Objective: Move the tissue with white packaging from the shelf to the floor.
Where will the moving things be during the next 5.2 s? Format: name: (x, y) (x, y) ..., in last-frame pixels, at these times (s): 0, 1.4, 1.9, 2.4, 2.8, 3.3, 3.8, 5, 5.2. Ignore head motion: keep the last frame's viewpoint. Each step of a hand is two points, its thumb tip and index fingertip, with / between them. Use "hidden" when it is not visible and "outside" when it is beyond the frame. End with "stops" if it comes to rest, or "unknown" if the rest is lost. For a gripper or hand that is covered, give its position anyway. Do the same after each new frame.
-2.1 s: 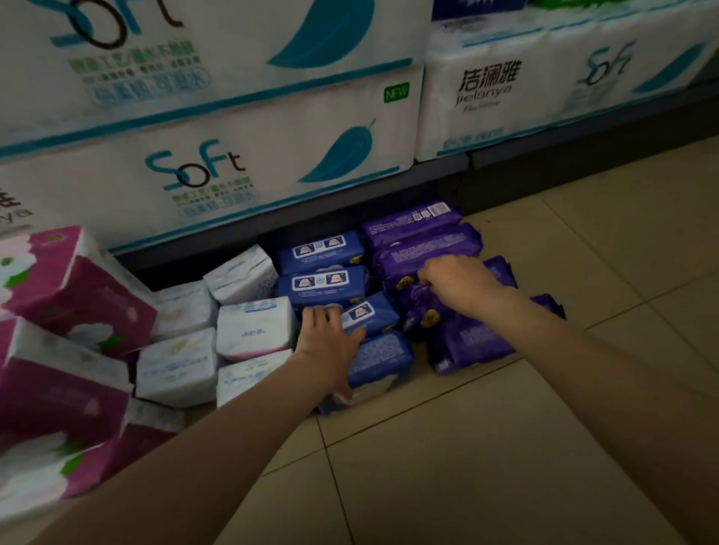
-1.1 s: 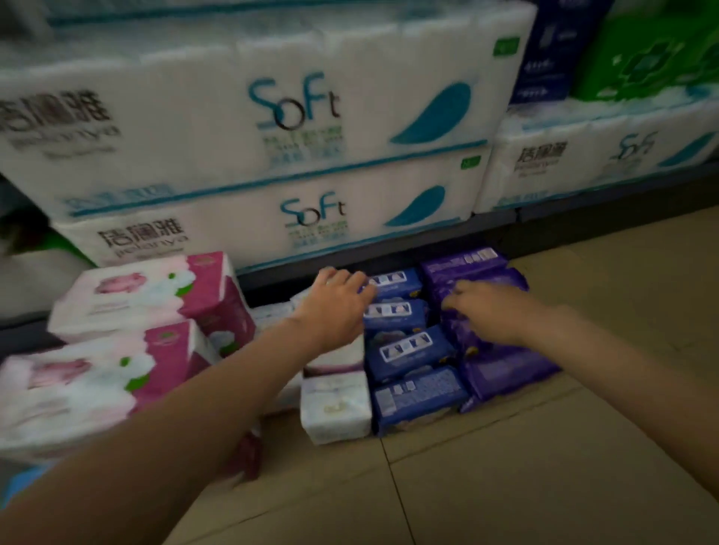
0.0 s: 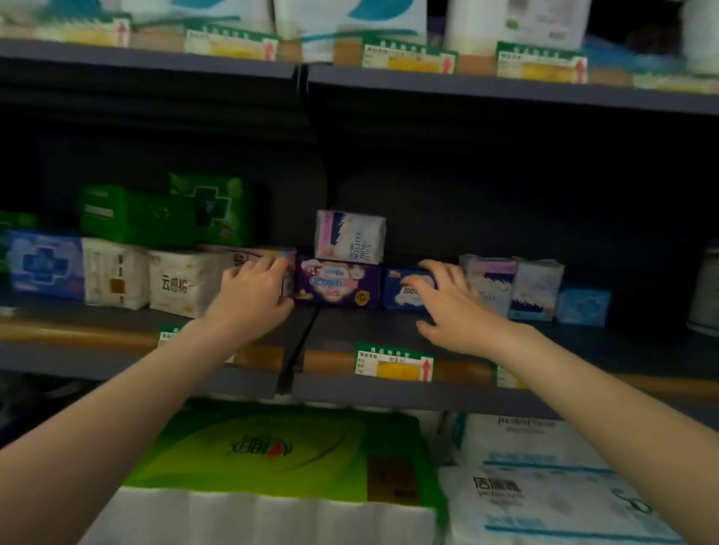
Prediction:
white Pure Cotton pack with pink stripe: (349, 237) (325, 273) (332, 280) (320, 291) (357, 240) outside outside outside outside
dark blue tissue pack: (407, 289) (410, 285) (415, 288) (415, 290) (446, 303) outside outside outside outside
left hand: (292, 291)/(289, 259) (336, 291)/(334, 234) (342, 286)/(334, 245) (318, 300)/(323, 257) (369, 225)/(329, 186) outside/(510, 459) outside outside outside
right hand: (415, 316)/(403, 272) (400, 285)/(393, 255) (414, 295)/(411, 257) (421, 297)/(416, 262) (439, 291)/(446, 231) (625, 529)/(611, 460) outside outside outside

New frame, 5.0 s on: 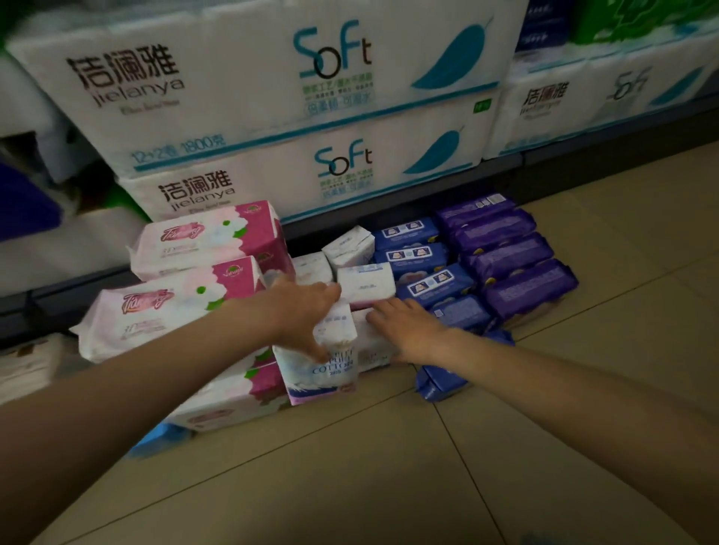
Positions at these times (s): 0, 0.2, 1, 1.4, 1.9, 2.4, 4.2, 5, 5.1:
white Pure Cotton pack with pink stripe: (319, 355) (321, 360) (294, 354) stops
white Pure Cotton pack with pink stripe: outside outside outside outside outside outside (214, 67) (300, 278) (301, 283)
white Pure Cotton pack with blue stripe: outside outside outside outside outside outside (367, 182) (382, 372) (380, 374)
left hand: (334, 359)/(339, 297) (333, 364)/(344, 296) (296, 218)/(300, 187) unknown
right hand: (390, 350)/(369, 316) (397, 327)/(366, 300) (337, 199)/(343, 167) unknown

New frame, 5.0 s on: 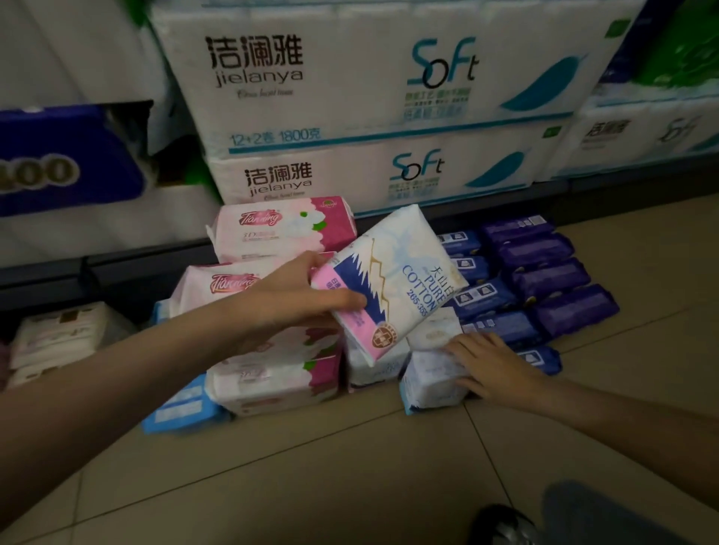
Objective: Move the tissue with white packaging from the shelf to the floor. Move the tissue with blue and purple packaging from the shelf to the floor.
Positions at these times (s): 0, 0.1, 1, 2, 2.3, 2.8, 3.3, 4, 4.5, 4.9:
white Pure Cotton pack with pink stripe: (390, 281) (390, 285) (371, 417) hidden hidden hidden hidden hidden hidden hidden
left hand: (367, 303)/(350, 266) (369, 304)/(347, 264) (335, 427)/(350, 387) unknown
right hand: (452, 387)/(448, 357) (445, 382)/(442, 358) (385, 451)/(361, 381) outside outside outside unknown

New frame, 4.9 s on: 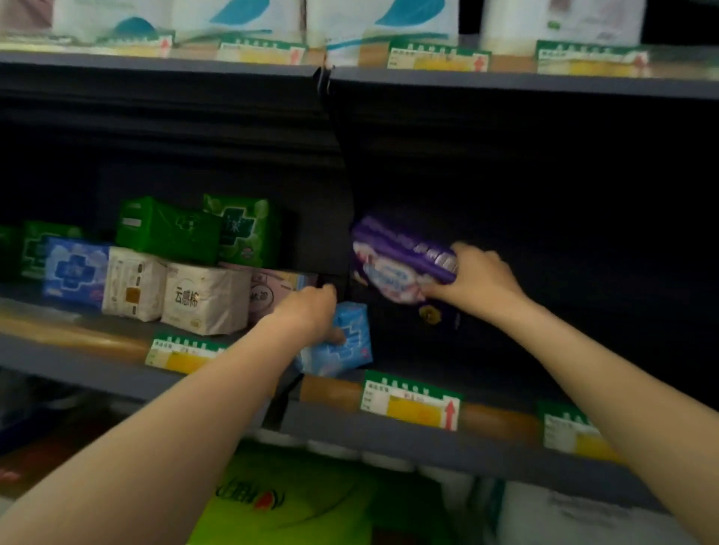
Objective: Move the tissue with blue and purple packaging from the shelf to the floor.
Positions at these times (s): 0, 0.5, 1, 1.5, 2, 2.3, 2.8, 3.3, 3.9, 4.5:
small light blue tissue pack: (337, 340) (229, 468) outside outside outside hidden hidden hidden hidden hidden
purple tissue pack: (407, 270) (397, 407) outside outside hidden hidden hidden hidden hidden hidden
left hand: (343, 334)/(324, 299) (231, 487)/(169, 439) outside outside unknown
right hand: (416, 281)/(444, 258) (413, 400)/(433, 357) outside outside outside outside unknown

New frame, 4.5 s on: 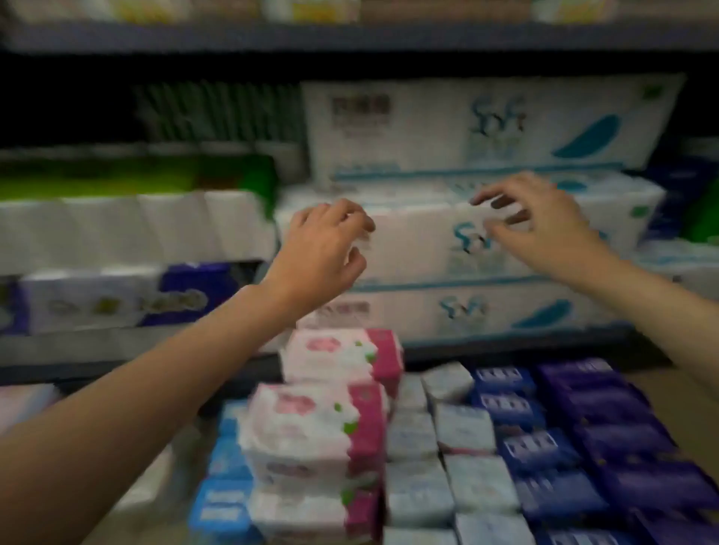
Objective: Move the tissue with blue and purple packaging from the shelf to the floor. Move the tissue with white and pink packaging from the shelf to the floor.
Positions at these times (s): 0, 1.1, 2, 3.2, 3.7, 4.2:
pink tissue pack with handbag print: outside outside outside hidden (38, 342) (136, 409)
left hand: (356, 254)/(362, 236) outside outside outside (22, 484)/(85, 405) outside/(115, 495)
right hand: (478, 221)/(468, 203) outside outside unknown

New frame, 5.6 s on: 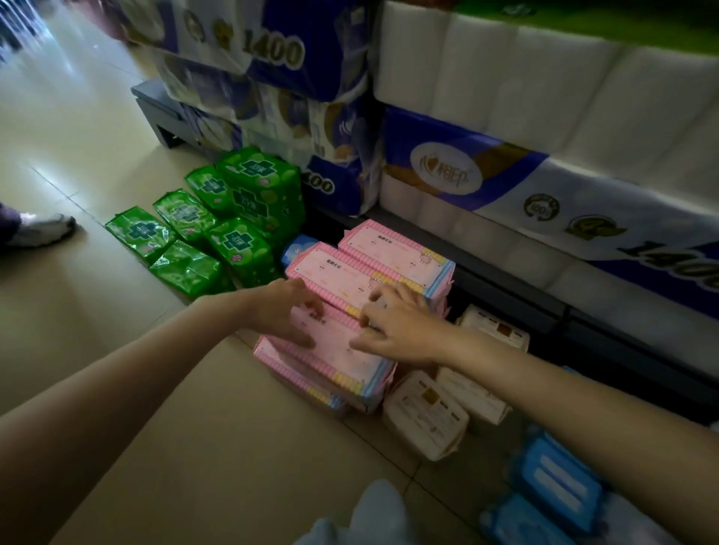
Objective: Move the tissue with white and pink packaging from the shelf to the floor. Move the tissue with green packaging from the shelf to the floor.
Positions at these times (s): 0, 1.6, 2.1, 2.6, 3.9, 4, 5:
square green tissue pack with cross logo: hidden hidden outside outside (264, 196) (233, 220) (218, 160)
long green tissue pack: hidden outside outside (623, 190) (148, 178) (112, 195) (129, 214)
left hand: (312, 340)/(325, 308) outside unknown

